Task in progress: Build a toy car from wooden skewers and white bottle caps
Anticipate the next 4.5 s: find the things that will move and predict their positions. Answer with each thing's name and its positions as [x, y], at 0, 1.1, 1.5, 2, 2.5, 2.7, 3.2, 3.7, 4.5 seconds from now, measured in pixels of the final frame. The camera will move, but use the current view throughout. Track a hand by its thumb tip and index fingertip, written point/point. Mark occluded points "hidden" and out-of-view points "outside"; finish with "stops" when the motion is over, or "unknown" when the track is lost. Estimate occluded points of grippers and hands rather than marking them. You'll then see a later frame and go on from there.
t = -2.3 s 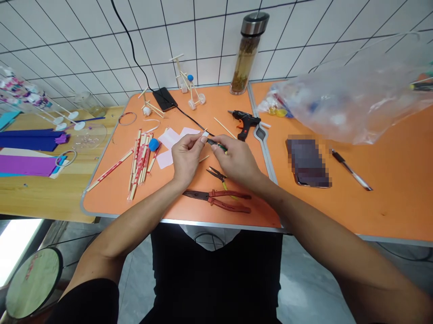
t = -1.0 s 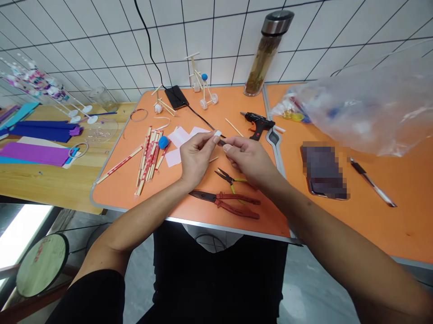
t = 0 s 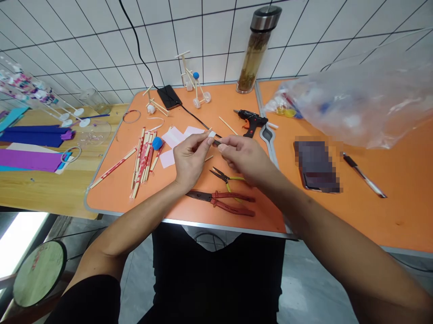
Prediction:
right hand: [216, 147]/[213, 149] [221, 146]/[215, 139] [216, 146]/[212, 146] [220, 148]/[214, 145] [220, 146]/[215, 141] [222, 147]/[217, 140] [215, 145]/[216, 148] [220, 145]/[213, 141] [221, 146]/[216, 138]

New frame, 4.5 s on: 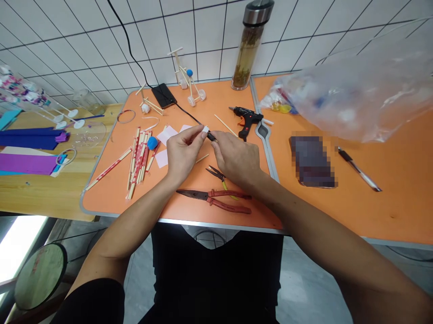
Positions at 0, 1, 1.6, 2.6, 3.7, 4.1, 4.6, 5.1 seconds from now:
right hand: [216, 144]/[211, 136] [216, 144]/[209, 141] [215, 140]/[210, 139] [216, 145]/[211, 139] [209, 142]/[208, 147] [209, 141]/[209, 147] [218, 144]/[212, 138] [211, 138]/[210, 145]

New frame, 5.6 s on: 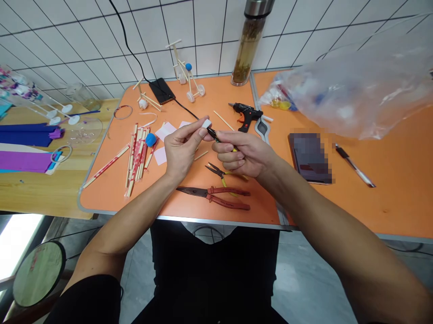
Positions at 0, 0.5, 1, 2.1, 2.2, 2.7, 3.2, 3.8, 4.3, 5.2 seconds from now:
white bottle cap: [206, 123] [207, 126] [207, 126] [207, 124] [208, 124] [208, 127] [194, 120] [204, 123] [205, 123] [204, 113]
small pliers with green and yellow handles: [214, 135] [212, 132] [213, 133] [214, 134] [216, 134] [214, 134] [214, 134] [213, 132] [213, 132] [208, 121]
left hand: [208, 129]/[206, 121] [210, 130]/[207, 122] [212, 129]/[208, 124] [210, 129]/[207, 123] [209, 127]/[206, 124] [212, 130]/[208, 127] [191, 115]/[195, 120] [203, 120]/[203, 120] [203, 122]/[203, 120] [209, 115]/[205, 112]
right hand: [210, 133]/[206, 144] [213, 137]/[208, 142] [218, 138]/[214, 134] [210, 134]/[210, 142] [213, 136]/[211, 139] [213, 137]/[209, 142] [215, 139]/[210, 139] [215, 138]/[213, 133] [215, 137]/[215, 134] [211, 125]/[207, 131]

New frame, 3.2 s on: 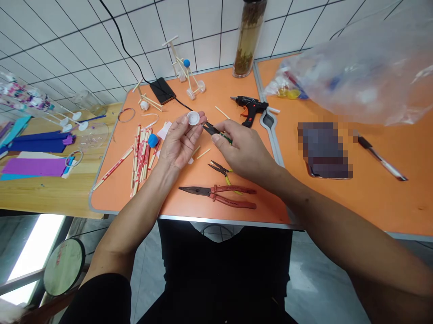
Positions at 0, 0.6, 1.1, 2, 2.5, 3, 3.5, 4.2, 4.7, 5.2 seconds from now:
white bottle cap: [194, 118] [203, 120] [204, 121] [203, 110] [201, 110] [200, 110] [202, 108] [203, 115] [208, 110] [206, 112]
small pliers with green and yellow handles: [215, 131] [214, 129] [214, 129] [208, 118] [210, 123] [206, 120] [211, 119] [207, 121] [217, 118] [210, 122]
left hand: [190, 113]/[195, 118] [202, 117]/[203, 117] [202, 120]/[203, 118] [207, 112]/[204, 109] [202, 111]/[203, 108] [202, 111]/[202, 109] [203, 110]/[205, 106] [206, 113]/[206, 115] [211, 113]/[209, 110] [208, 112]/[208, 107]
right hand: [216, 136]/[212, 137] [216, 135]/[214, 130] [217, 134]/[217, 131] [211, 122]/[208, 128] [209, 120]/[204, 128] [208, 121]/[203, 126] [211, 119]/[207, 129] [216, 127]/[212, 125] [215, 122]/[212, 122] [211, 120]/[208, 129]

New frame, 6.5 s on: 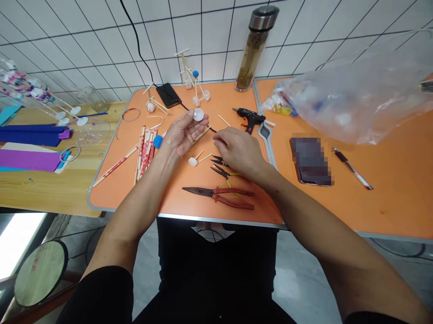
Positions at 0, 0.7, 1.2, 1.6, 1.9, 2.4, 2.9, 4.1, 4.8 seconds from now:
white bottle cap: [198, 114] [198, 118] [200, 118] [204, 119] [207, 120] [209, 118] [209, 114] stops
small pliers with green and yellow handles: [222, 161] [225, 156] [222, 128] [216, 128] [216, 127] [214, 126] [217, 126] stops
left hand: [193, 110]/[198, 109] [194, 110]/[198, 116] [196, 110]/[200, 116] [200, 113]/[203, 116] [202, 115]/[206, 117] [208, 115]/[208, 113] [210, 117]/[207, 110] [209, 116]/[206, 111] [212, 118]/[208, 111]
right hand: [221, 139]/[216, 141] [233, 158]/[232, 156] [228, 135]/[221, 124] [222, 134]/[216, 123] [223, 135]/[216, 122] [226, 135]/[216, 121] [219, 129]/[214, 131] stops

